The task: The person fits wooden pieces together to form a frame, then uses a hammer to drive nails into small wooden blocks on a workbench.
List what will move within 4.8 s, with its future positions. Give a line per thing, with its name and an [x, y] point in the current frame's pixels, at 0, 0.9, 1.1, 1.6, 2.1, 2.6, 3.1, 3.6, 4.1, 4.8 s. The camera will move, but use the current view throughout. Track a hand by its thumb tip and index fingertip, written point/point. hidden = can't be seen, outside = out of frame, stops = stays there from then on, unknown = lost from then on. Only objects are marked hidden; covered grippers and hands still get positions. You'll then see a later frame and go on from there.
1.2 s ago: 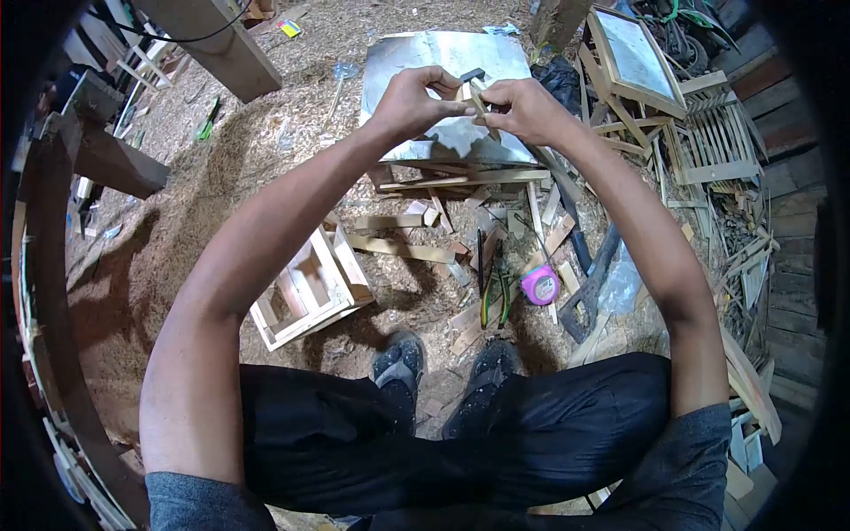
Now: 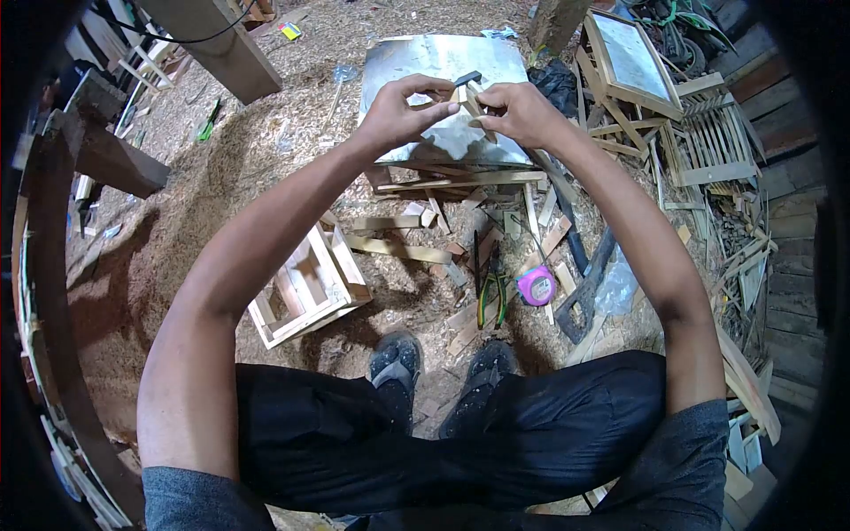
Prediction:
short pale wooden strip: [444, 108] [431, 121] [429, 123] [430, 121] [431, 120] [432, 121] [427, 125] [426, 125] [434, 117] [446, 105]
left hand: [458, 110]/[452, 90] [457, 113]/[458, 83] [463, 111]/[460, 84] [466, 104]/[466, 86] [465, 105]/[463, 86] [465, 108]/[466, 88] [466, 107]/[464, 84] [465, 108]/[464, 85] [469, 107]/[462, 85] [475, 100]/[463, 89]
right hand: [477, 120]/[481, 110] [482, 121]/[476, 108] [483, 120]/[482, 111] [482, 123]/[477, 104] [503, 95]/[497, 83] [496, 89]/[489, 85] [477, 91]/[470, 91] stops

